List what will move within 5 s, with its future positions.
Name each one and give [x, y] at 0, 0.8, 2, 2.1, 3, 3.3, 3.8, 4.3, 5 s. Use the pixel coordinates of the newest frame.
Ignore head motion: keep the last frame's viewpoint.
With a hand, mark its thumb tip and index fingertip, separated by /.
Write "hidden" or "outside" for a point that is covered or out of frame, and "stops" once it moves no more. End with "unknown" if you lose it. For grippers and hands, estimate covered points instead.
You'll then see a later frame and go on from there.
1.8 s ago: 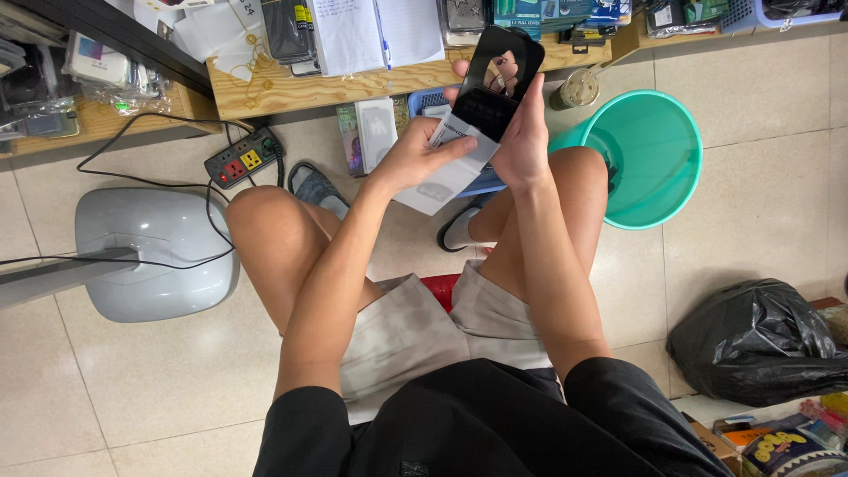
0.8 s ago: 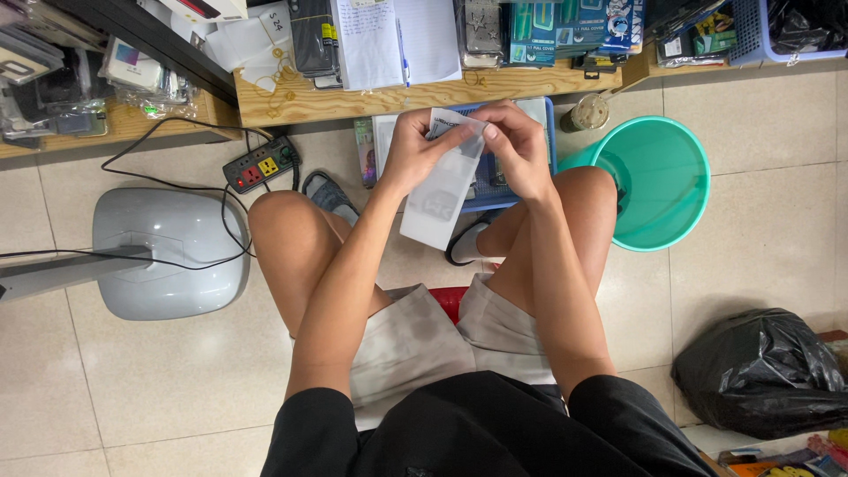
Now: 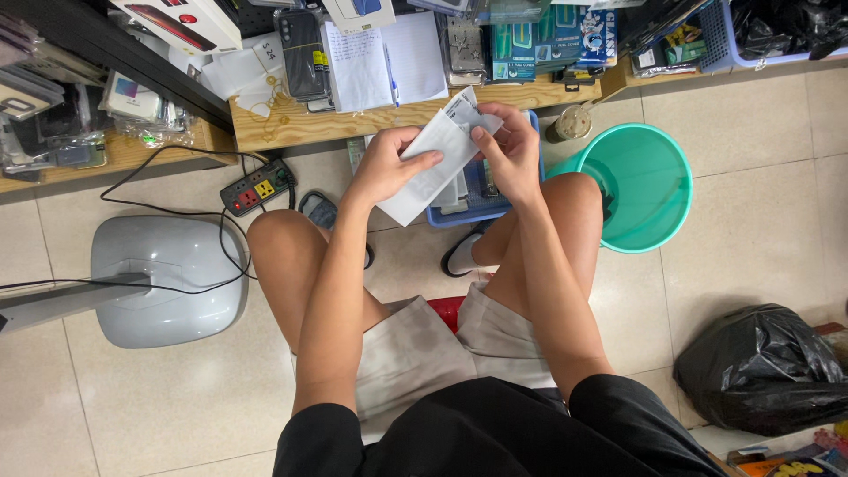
white translucent protector sleeve: [432, 158] [407, 127] [443, 161] [442, 159] [442, 167] stops
white translucent protector sleeve: hidden hidden hidden hidden hidden hidden [407, 117] [402, 149] [388, 143]
left hand: [444, 157]/[436, 157] [400, 112]/[384, 92] [398, 101]/[390, 91] [400, 97]/[392, 88] [395, 100]/[391, 92] [400, 106]/[396, 95] [403, 148]/[386, 129] [416, 175]/[348, 135] [412, 115]/[356, 84]
right hand: [478, 128]/[483, 106] [423, 163]/[439, 133] [438, 190]/[462, 180] [432, 188]/[458, 179] [406, 187]/[408, 189] [401, 179]/[403, 181] [412, 165]/[410, 155] [409, 199]/[410, 195] [402, 226]/[407, 185]

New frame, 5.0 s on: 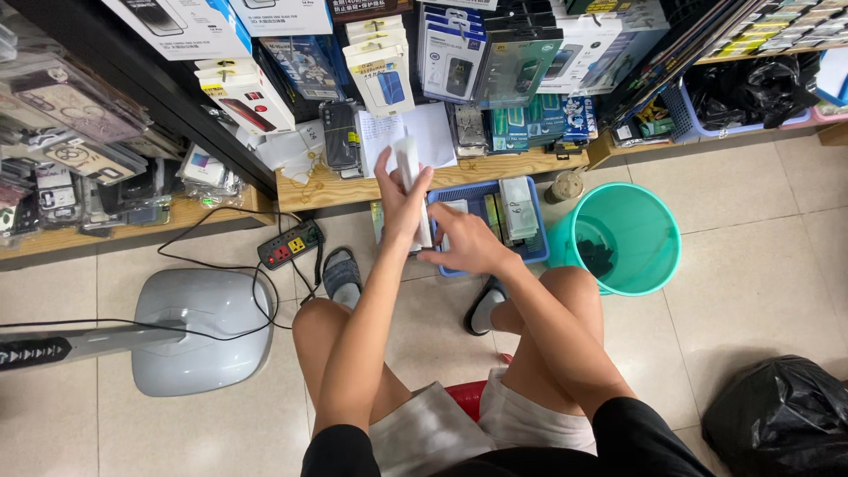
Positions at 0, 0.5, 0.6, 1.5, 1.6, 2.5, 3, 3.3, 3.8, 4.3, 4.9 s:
white translucent protector sleeve: [412, 189] [427, 197] [427, 200] [419, 194] [416, 195] [407, 201] [411, 193] [417, 194] [437, 206] [426, 202] [421, 180]
black glass screen protector: hidden hidden hidden hidden hidden hidden [467, 182] [473, 177] [495, 162] [511, 158] [452, 190]
left hand: [431, 170]/[387, 150] [440, 171]/[424, 160] [442, 177]/[421, 163] [430, 212]/[423, 166] [430, 213]/[428, 166] [410, 211]/[428, 172] [416, 207]/[419, 164] [426, 212]/[420, 169] [461, 226]/[444, 184] [424, 179]/[421, 183] [424, 172]/[429, 189]
right hand: [422, 257]/[426, 223] [433, 248]/[439, 226] [428, 249]/[438, 230] [462, 186]/[456, 187] [465, 188]/[459, 185] [453, 195]/[449, 199] [479, 183]/[476, 187] [500, 173]/[486, 182] [501, 189]/[499, 141] [539, 155]/[509, 135] [480, 180]/[443, 182]

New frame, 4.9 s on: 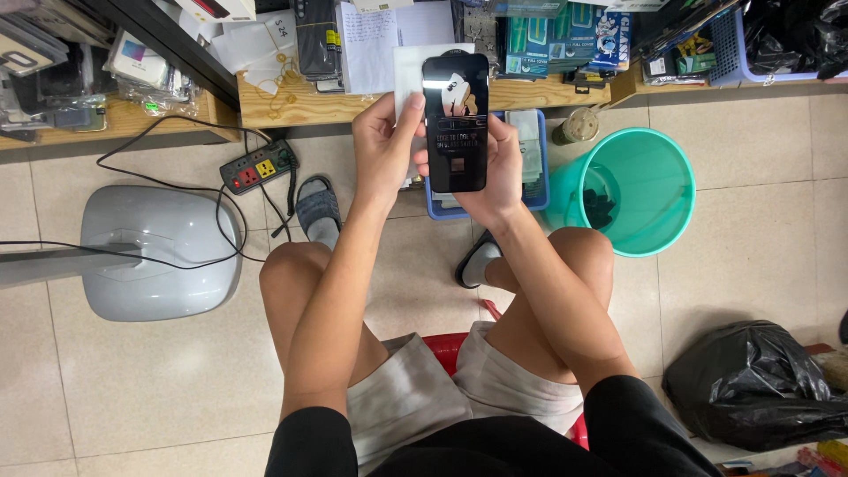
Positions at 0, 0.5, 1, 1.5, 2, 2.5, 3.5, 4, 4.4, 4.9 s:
white translucent protector sleeve: [417, 106] [399, 96] [397, 99] [398, 99] [394, 80] [419, 79] [406, 98] stops
black glass screen protector: [456, 122] [442, 117] [442, 117] [442, 116] [453, 100] [438, 102] [423, 108] stops
left hand: [422, 95]/[426, 119] [407, 92]/[395, 131] [406, 92]/[398, 128] [408, 92]/[397, 127] [380, 84]/[396, 87] [412, 96]/[418, 74] [396, 91]/[399, 81] [394, 91]/[400, 85] [393, 91]/[397, 95] [396, 93]/[398, 92]
right hand: [493, 113]/[446, 111] [477, 114]/[412, 128] [475, 114]/[412, 123] [473, 117]/[412, 122] [479, 117]/[439, 104] [425, 139]/[448, 86] [454, 129]/[459, 97] stops

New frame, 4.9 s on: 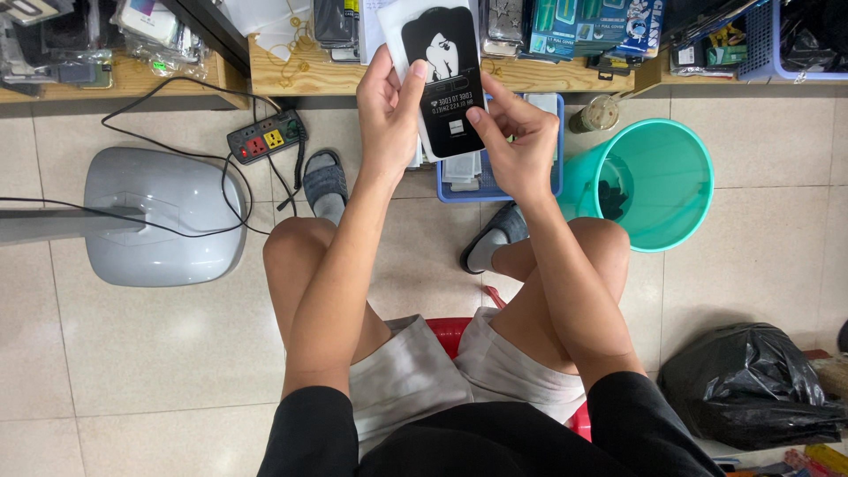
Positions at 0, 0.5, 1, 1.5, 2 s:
white translucent protector sleeve: [432, 77] [431, 74] [413, 70] [428, 68] [474, 67]
black glass screen protector: [447, 82] [490, 80] [522, 95] [521, 96] [565, 80]
left hand: [422, 63]/[423, 62] [453, 79]/[438, 62] [394, 44]/[392, 41] [392, 45]/[371, 34] [422, 58]/[415, 43]
right hand: [472, 110]/[483, 75] [467, 112]/[523, 46] [509, 90]/[493, 67] [504, 101]/[492, 68] [558, 78]/[534, 51]

